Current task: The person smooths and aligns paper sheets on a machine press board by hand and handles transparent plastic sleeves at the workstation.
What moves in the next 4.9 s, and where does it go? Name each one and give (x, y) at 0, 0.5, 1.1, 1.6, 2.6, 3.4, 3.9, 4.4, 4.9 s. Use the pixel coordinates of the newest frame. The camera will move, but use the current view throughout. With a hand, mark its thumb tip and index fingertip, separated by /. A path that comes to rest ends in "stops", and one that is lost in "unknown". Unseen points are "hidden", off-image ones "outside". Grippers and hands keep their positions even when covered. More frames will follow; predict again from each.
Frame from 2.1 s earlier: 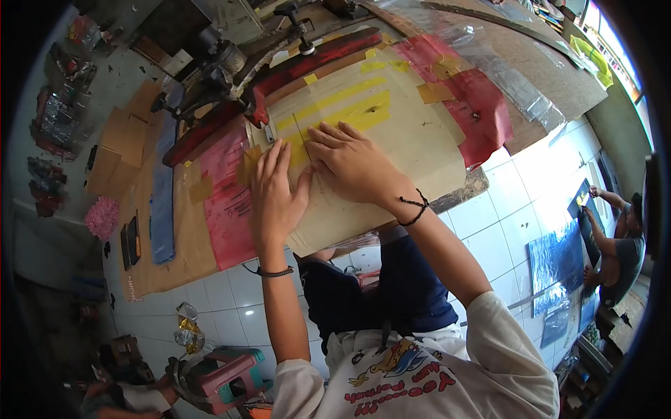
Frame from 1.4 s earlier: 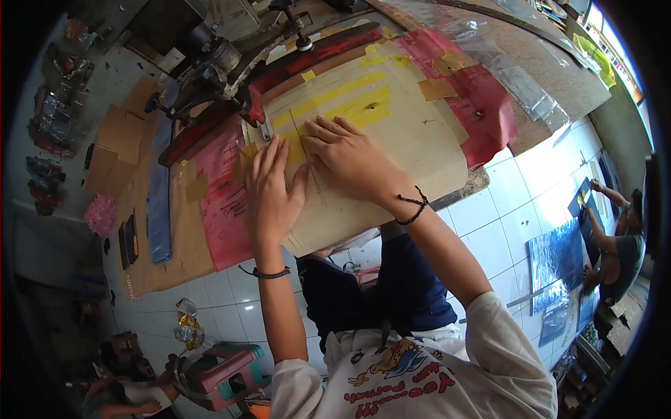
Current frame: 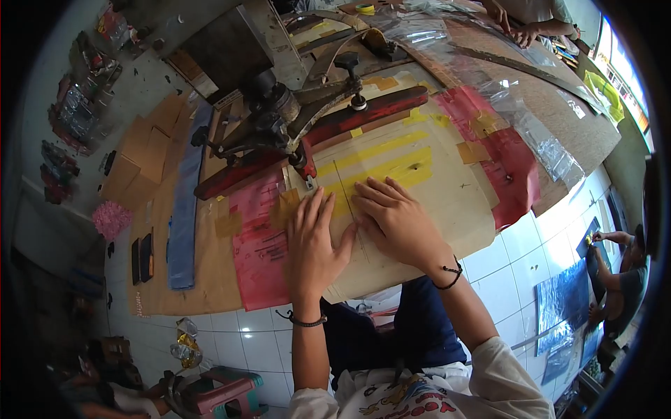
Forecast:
left hand: (354, 225)/(331, 196) (354, 226)/(329, 195) (353, 226)/(335, 193) (355, 225)/(336, 193) (358, 227)/(333, 194) (356, 227)/(329, 195) (356, 227)/(330, 194) (356, 255)/(348, 229) (376, 288)/(363, 259)

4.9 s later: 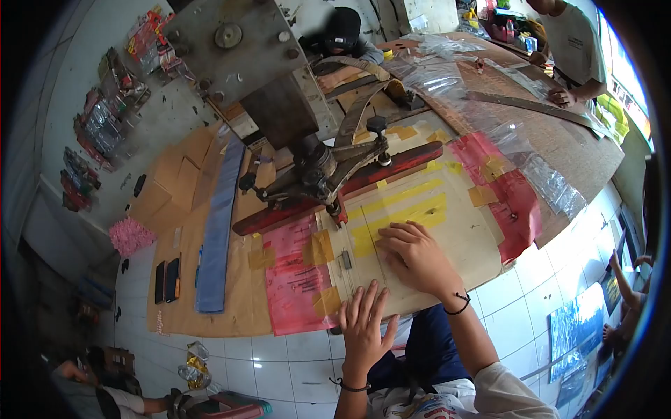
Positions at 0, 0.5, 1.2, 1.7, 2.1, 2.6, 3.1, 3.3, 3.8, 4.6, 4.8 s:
left hand: (395, 317)/(385, 291) (396, 315)/(385, 291) (395, 316)/(385, 291) (396, 312)/(386, 289) (395, 312)/(386, 290) (396, 313)/(385, 294) (381, 359)/(363, 340) (378, 335)/(364, 323) (371, 309)/(364, 300) (371, 323)/(369, 314) (383, 346)/(388, 338)
right hand: (392, 257)/(383, 244) (390, 255)/(383, 244) (391, 259)/(383, 247) (398, 277)/(394, 269) (394, 283)/(392, 277) (394, 283)/(392, 276) (431, 339)/(439, 322) (413, 317)/(421, 299) (413, 290)/(417, 279) (424, 291)/(425, 282) (452, 315)/(450, 308)

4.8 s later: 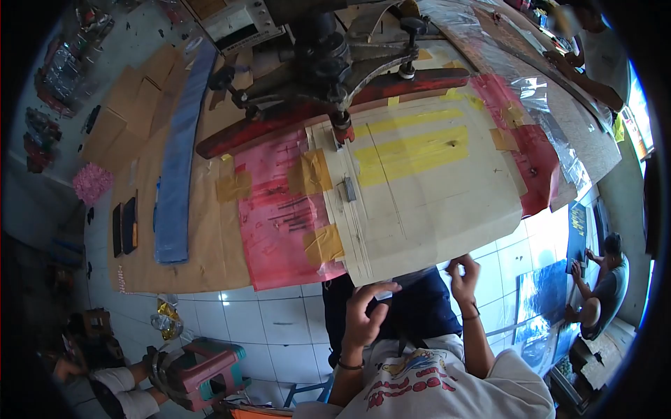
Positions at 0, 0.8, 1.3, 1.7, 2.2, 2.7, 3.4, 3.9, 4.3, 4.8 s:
transparent plastic sleeve: (407, 272) (400, 277) (403, 266) (403, 265) (405, 265) (406, 265) (406, 265) (404, 258) (408, 271) (389, 248)
left hand: (388, 300)/(392, 290) (395, 292)/(402, 292) (385, 271)/(397, 272) (383, 271)/(401, 274) (385, 272)/(399, 272) (382, 271)/(400, 272) (383, 273)/(397, 273) (396, 283)/(397, 277) (375, 289)/(373, 287) (359, 268)/(347, 253)
right hand: (451, 264)/(449, 256) (391, 202)/(385, 170) (390, 201)/(384, 170) (391, 201)/(384, 171) (392, 201)/(385, 172) (393, 201)/(386, 172) (393, 201)/(385, 172) (395, 204)/(387, 174) (461, 263)/(455, 259) (408, 258)/(415, 241)

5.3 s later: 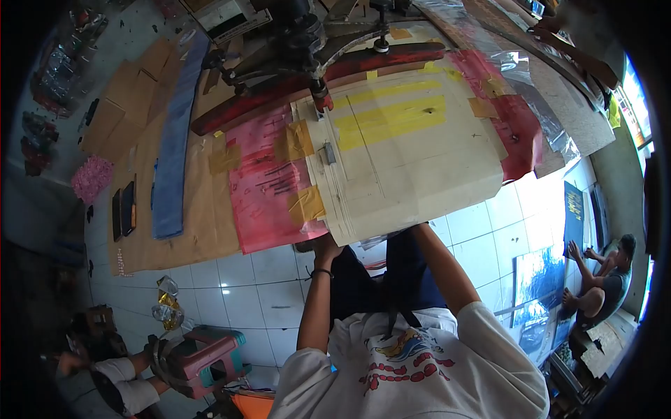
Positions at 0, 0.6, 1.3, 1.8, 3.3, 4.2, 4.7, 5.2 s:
transparent plastic sleeve: (377, 230) (385, 229) (377, 227) (375, 226) (373, 231) (384, 229) (405, 251) (397, 260)
left hand: (348, 235)/(339, 220) (339, 229)/(333, 224) (338, 228)/(332, 225) (338, 228)/(333, 225) (332, 228)/(320, 222) (356, 263)/(367, 245) (389, 256)/(387, 233) (390, 263)/(398, 241)

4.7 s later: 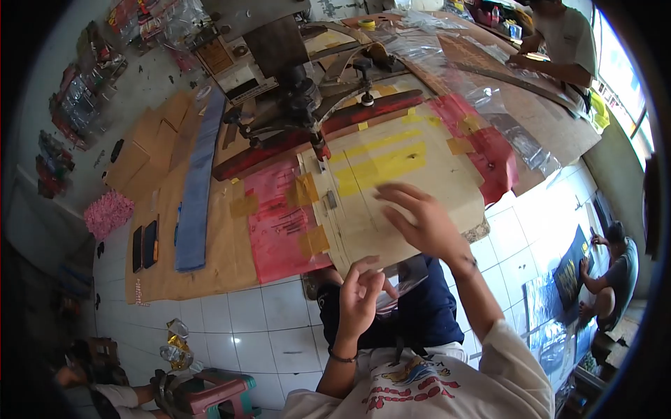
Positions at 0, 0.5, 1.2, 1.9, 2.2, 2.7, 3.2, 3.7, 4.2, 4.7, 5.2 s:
transparent plastic sleeve: (396, 272) (391, 281) (393, 273) (390, 270) (390, 270) (388, 273) (390, 269) (396, 279) (390, 270) (383, 271) (395, 268)
left hand: (383, 277)/(381, 259) (385, 283)/(392, 266) (387, 284)/(392, 264) (384, 277)/(386, 257) (381, 279)/(385, 260) (361, 270)/(375, 266) (359, 268)/(371, 271) (356, 270)/(373, 254) (350, 258)/(353, 237) (345, 259)/(344, 233) (350, 259)/(356, 230)
right hand: (390, 218)/(383, 199) (384, 260)/(379, 240) (393, 237)/(394, 218) (397, 238)/(397, 227) (397, 238)/(395, 232) (393, 248)/(385, 223) (410, 223)/(389, 209) (445, 261)/(442, 258) (465, 205)/(468, 190) (470, 202)/(475, 188) (438, 253)/(433, 230)

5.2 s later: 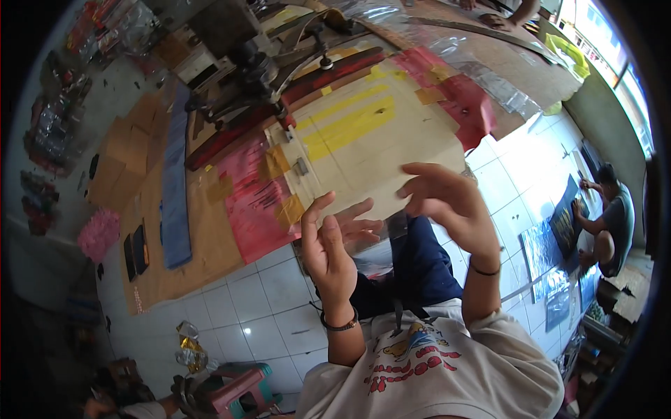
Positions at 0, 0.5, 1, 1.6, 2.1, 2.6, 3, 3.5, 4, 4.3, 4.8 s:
transparent plastic sleeve: (371, 224) (355, 223) (352, 215) (355, 212) (351, 229) (401, 214) (443, 194) (507, 115) (495, 59) (477, 73) (465, 65)
left hand: (321, 220)/(324, 190) (309, 203)/(299, 175) (290, 196)/(316, 178) (301, 199)/(327, 192) (327, 200)/(317, 177) (393, 147)/(397, 147) unknown
right hand: (414, 201)/(406, 178) (380, 177)/(370, 155) (372, 170)/(367, 141) (380, 164)/(375, 136) (373, 224)/(364, 216) (405, 232)/(398, 217) (418, 254)/(413, 248) (546, 276)/(543, 280) (568, 130)/(562, 132) (554, 122)/(550, 122) (564, 163)/(561, 160)

